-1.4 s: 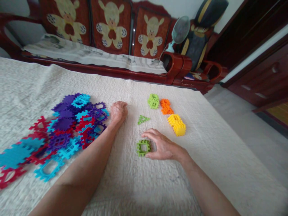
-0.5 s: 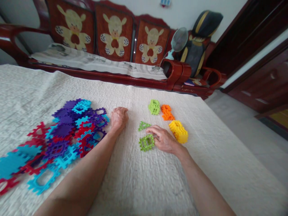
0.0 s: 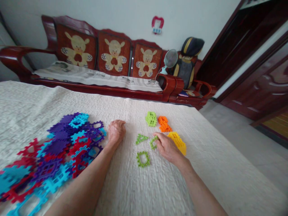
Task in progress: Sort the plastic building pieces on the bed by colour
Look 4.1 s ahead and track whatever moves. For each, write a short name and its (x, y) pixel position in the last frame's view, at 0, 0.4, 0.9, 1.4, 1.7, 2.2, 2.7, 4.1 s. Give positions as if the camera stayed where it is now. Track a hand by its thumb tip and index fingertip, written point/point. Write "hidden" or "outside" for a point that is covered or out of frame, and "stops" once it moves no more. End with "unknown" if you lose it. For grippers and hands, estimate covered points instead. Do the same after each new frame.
green square frame piece: (154, 143) (154, 144) (155, 129) (153, 122) (153, 122) (152, 123) (152, 123) hidden
green square frame piece: (144, 159) (144, 159) (144, 159) (144, 159) (144, 159) (143, 159) (145, 149) (154, 124)
right hand: (157, 141)/(151, 137) (154, 145)/(152, 136) (152, 132)/(153, 123) (151, 123)/(154, 117) (151, 123)/(154, 117) (146, 158)/(142, 146) (148, 149)/(142, 146) (150, 125)/(154, 119)

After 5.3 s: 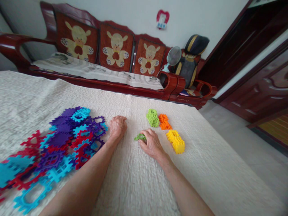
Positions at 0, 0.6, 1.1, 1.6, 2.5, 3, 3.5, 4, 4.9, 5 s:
green triangle piece: (140, 137) (147, 138) (145, 140) (155, 122) hidden hidden hidden hidden hidden hidden
heap of purple, blue and red pieces: (62, 147) (62, 147) (62, 147) (62, 147) (62, 147) (62, 147) (69, 148) (77, 149) (92, 150) (91, 152)
right hand: (141, 140)/(139, 134) (154, 140)/(145, 129) (149, 142)/(141, 137) (156, 126)/(152, 118) (137, 156)/(134, 148) unknown

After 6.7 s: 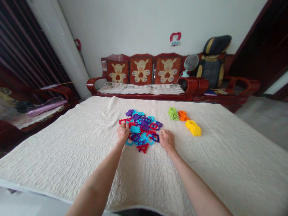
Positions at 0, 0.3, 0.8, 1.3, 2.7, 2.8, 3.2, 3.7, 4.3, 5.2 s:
purple square frame piece: (154, 137) (154, 137) (155, 136) (150, 129) (152, 145) stops
red toothed square pieces: hidden hidden hidden hidden (154, 135) (152, 134) (153, 131) (155, 129) (160, 131) (174, 130)
left hand: (127, 124)/(128, 124) (139, 123)/(140, 123) (149, 127)/(151, 127) (144, 124)/(147, 123) (146, 129)/(147, 129) (146, 128)/(147, 128) (147, 128)/(149, 127) (149, 131)/(151, 127) (154, 131)/(154, 125) (137, 122)/(139, 120)
right hand: (162, 134)/(159, 132) (155, 136)/(155, 132) (155, 136)/(155, 131) (154, 127)/(152, 124) (153, 135)/(153, 130) (154, 135)/(154, 129) (157, 133)/(157, 127) (158, 130)/(160, 126) (162, 131)/(160, 128) (157, 135)/(153, 132)

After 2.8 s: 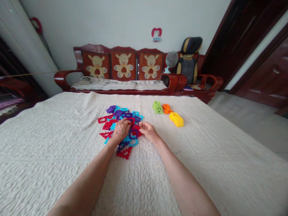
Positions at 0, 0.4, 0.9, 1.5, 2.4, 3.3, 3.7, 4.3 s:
red toothed square pieces: (137, 130) (138, 127) (140, 124) (144, 125) (159, 123) stops
red rectangular frame piece: (104, 119) (104, 119) (104, 119) (104, 119) (104, 119) (108, 118) (103, 118) (130, 115)
left hand: (130, 124)/(131, 124) (131, 124)/(133, 123) (134, 127)/(136, 123) (139, 126)/(139, 120) (120, 119)/(121, 116) (108, 119)/(105, 117) (103, 119)/(100, 115) (130, 117)/(128, 111)
right hand: (139, 130)/(139, 125) (142, 128)/(142, 122) (143, 125)/(145, 120) (147, 125)/(145, 122) (142, 130)/(138, 128) (143, 129)/(139, 128) (143, 129)/(139, 128) (144, 124)/(141, 122)

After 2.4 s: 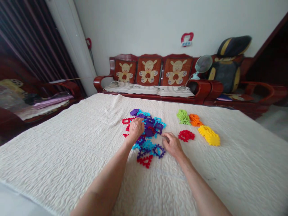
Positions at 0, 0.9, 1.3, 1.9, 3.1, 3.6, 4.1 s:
red rectangular frame piece: (127, 121) (131, 120) (126, 119) (152, 121) (178, 132) stops
left hand: (142, 123)/(144, 120) (131, 121)/(128, 119) (126, 121)/(124, 116) (153, 123)/(151, 116) (136, 116)/(137, 115) (134, 124)/(133, 121) (134, 125)/(133, 119)
right hand: (164, 139)/(160, 135) (165, 138)/(161, 136) (165, 138)/(161, 136) (168, 133)/(164, 130) (181, 132)/(179, 129) (168, 136)/(165, 132) (165, 137)/(162, 137)

